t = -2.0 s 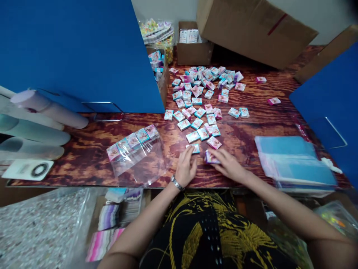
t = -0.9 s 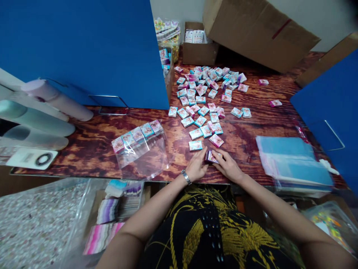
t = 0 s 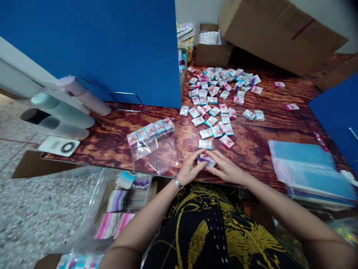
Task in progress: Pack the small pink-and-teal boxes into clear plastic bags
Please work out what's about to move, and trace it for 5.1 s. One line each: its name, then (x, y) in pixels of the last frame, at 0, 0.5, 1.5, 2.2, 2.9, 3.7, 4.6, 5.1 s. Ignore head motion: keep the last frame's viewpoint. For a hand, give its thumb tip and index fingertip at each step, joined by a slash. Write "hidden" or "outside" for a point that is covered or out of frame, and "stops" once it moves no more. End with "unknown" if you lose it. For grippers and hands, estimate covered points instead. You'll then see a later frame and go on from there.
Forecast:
clear plastic bag with boxes: (153, 146) (155, 146) (157, 145) (154, 145) (155, 145) (156, 145) (163, 146) (158, 145)
stack of pink and purple boxes: (206, 159) (178, 163) (168, 138) (170, 134) (172, 134) stops
small pink box: (227, 141) (227, 141) (227, 141) (227, 141) (227, 141) (223, 142) (227, 155) (227, 155)
left hand: (206, 163)/(206, 149) (170, 168)/(172, 162) (173, 159)/(169, 145) (175, 156)/(170, 140) (178, 156)/(171, 139) (179, 153)/(172, 137) (182, 157)/(176, 140) (179, 157)/(173, 140)
right hand: (209, 170)/(204, 151) (187, 171)/(179, 158) (175, 147)/(166, 139) (177, 143)/(170, 135) (179, 140)/(174, 134) (224, 136)/(226, 129) (227, 135)/(225, 129) (235, 134)/(234, 123)

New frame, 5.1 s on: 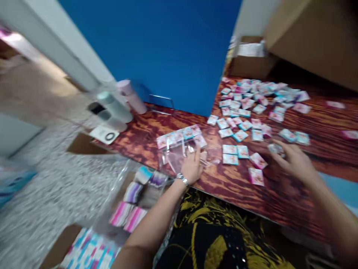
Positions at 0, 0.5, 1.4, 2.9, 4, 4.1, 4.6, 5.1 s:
small teal box stack: (275, 149) (266, 155) (249, 154) (275, 162) (248, 84) (235, 83) (260, 116) (228, 117)
right hand: (272, 154)/(272, 141) (266, 159)/(262, 145) (246, 155)/(243, 144) (270, 163)/(274, 150) (244, 89)/(245, 79) (232, 87)/(233, 77) (255, 117)/(249, 110) (230, 118)/(223, 111)

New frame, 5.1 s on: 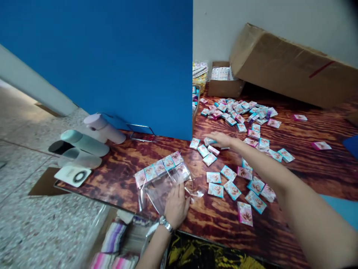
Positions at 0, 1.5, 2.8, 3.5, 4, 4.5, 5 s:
small teal box stack: (210, 141) (213, 213) (176, 179) (175, 171) stops
left hand: (188, 196)/(184, 179) (204, 227)/(205, 205) (164, 199)/(167, 182) (175, 214)/(178, 202) (181, 194)/(174, 177) (184, 194)/(174, 177) (184, 195)/(174, 178)
right hand: (212, 142)/(204, 136) (217, 225)/(210, 208) (180, 192)/(173, 179) (177, 190)/(169, 180) (186, 195)/(175, 185) (245, 174)/(239, 166) (241, 173)/(235, 162)

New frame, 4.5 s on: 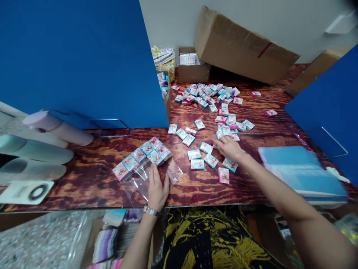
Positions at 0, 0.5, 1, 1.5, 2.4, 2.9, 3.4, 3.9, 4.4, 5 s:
small pink box: (224, 176) (224, 176) (224, 176) (224, 176) (224, 176) (209, 179) (212, 181) (212, 182) (171, 184) (150, 171)
left hand: (168, 177)/(155, 163) (168, 177)/(155, 164) (168, 177)/(154, 163) (168, 177)/(155, 163) (168, 177)/(155, 163) (167, 182)/(157, 167) (204, 195)/(203, 178) (205, 197)/(205, 180) (146, 189)/(144, 176) (149, 198)/(149, 183)
right hand: (219, 146)/(214, 141) (216, 145)/(210, 138) (208, 150)/(200, 143) (232, 125)/(228, 116) (216, 152)/(208, 141) (210, 184)/(200, 169) (219, 189)/(210, 179) (217, 191)/(210, 180) (180, 192)/(169, 182) (157, 179)/(148, 169)

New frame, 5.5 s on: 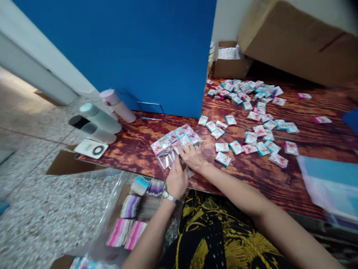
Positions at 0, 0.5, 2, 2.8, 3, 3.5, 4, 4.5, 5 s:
small teal box stack: hidden hidden (279, 119) (257, 128) (241, 166) (245, 173) (242, 174) (182, 166) (173, 159)
left hand: (185, 169)/(180, 157) (187, 163)/(176, 151) (187, 161)/(176, 149) (188, 163)/(176, 150) (190, 167)/(178, 151) (217, 183)/(220, 169) (184, 174)/(186, 167) (169, 174)/(167, 158) (167, 176)/(167, 158)
right hand: (184, 152)/(178, 144) (215, 153)/(209, 146) (271, 121)/(271, 116) (255, 135)/(251, 125) (244, 171)/(233, 159) (249, 182)/(243, 170) (246, 183)/(240, 172) (189, 172)/(178, 165) (180, 166)/(170, 158)

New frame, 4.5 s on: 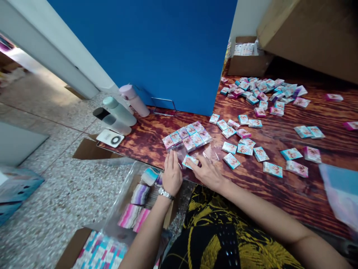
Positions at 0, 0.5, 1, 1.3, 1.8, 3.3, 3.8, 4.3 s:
small teal box stack: (190, 161) (182, 154) (183, 152) (182, 149) (182, 148) hidden (179, 146) (179, 146)
small pink-and-teal box: hidden hidden hidden hidden hidden hidden (256, 117) (271, 122)
right hand: (197, 167)/(187, 160) (189, 161)/(179, 153) (191, 159)/(182, 150) (192, 157)/(183, 147) (191, 154)/(182, 146) (267, 91)/(276, 85) (257, 124)/(256, 111) (268, 125)/(270, 118)

